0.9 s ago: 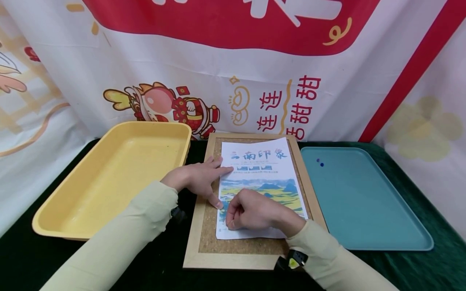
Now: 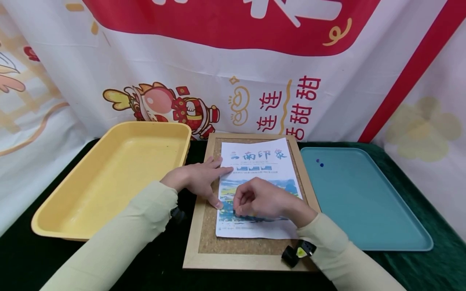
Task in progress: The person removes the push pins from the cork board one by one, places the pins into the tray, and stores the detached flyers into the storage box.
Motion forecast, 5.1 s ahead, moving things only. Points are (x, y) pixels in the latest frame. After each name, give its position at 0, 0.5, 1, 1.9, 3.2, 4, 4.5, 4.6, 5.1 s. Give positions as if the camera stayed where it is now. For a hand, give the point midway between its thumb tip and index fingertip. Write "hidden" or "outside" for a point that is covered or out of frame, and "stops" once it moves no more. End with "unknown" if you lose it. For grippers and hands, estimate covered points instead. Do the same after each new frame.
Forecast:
red push pin: (236, 213) hidden hidden hidden hidden hidden (322, 169) stops
right hand: (233, 211) (249, 192) (263, 180) (290, 162) (319, 162) (318, 167) stops

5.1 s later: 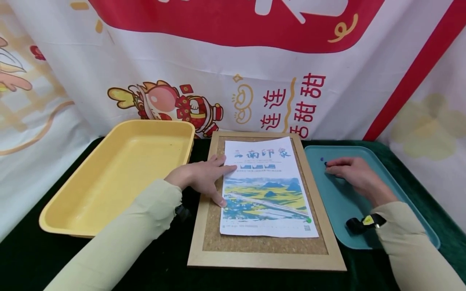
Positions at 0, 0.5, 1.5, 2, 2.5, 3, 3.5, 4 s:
right hand: (322, 165) (320, 168) (302, 208) (302, 214) (302, 217) stops

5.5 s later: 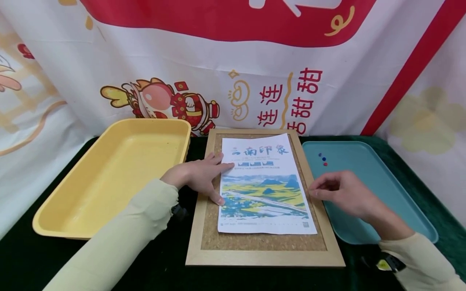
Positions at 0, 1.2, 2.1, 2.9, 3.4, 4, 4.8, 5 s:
right hand: (305, 190) (328, 166) (327, 164) (328, 165) (328, 165) (328, 164) (298, 154) (292, 155)

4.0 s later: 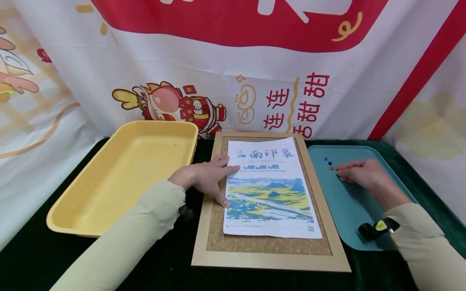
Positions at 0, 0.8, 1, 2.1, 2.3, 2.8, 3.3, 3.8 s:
landscape flyer: (267, 184) (268, 184) (268, 184) (265, 166) (263, 160) (236, 152) (196, 148) hidden
right hand: (334, 168) (304, 157) (298, 159) (295, 154) (293, 149) (272, 138) (237, 133) unknown

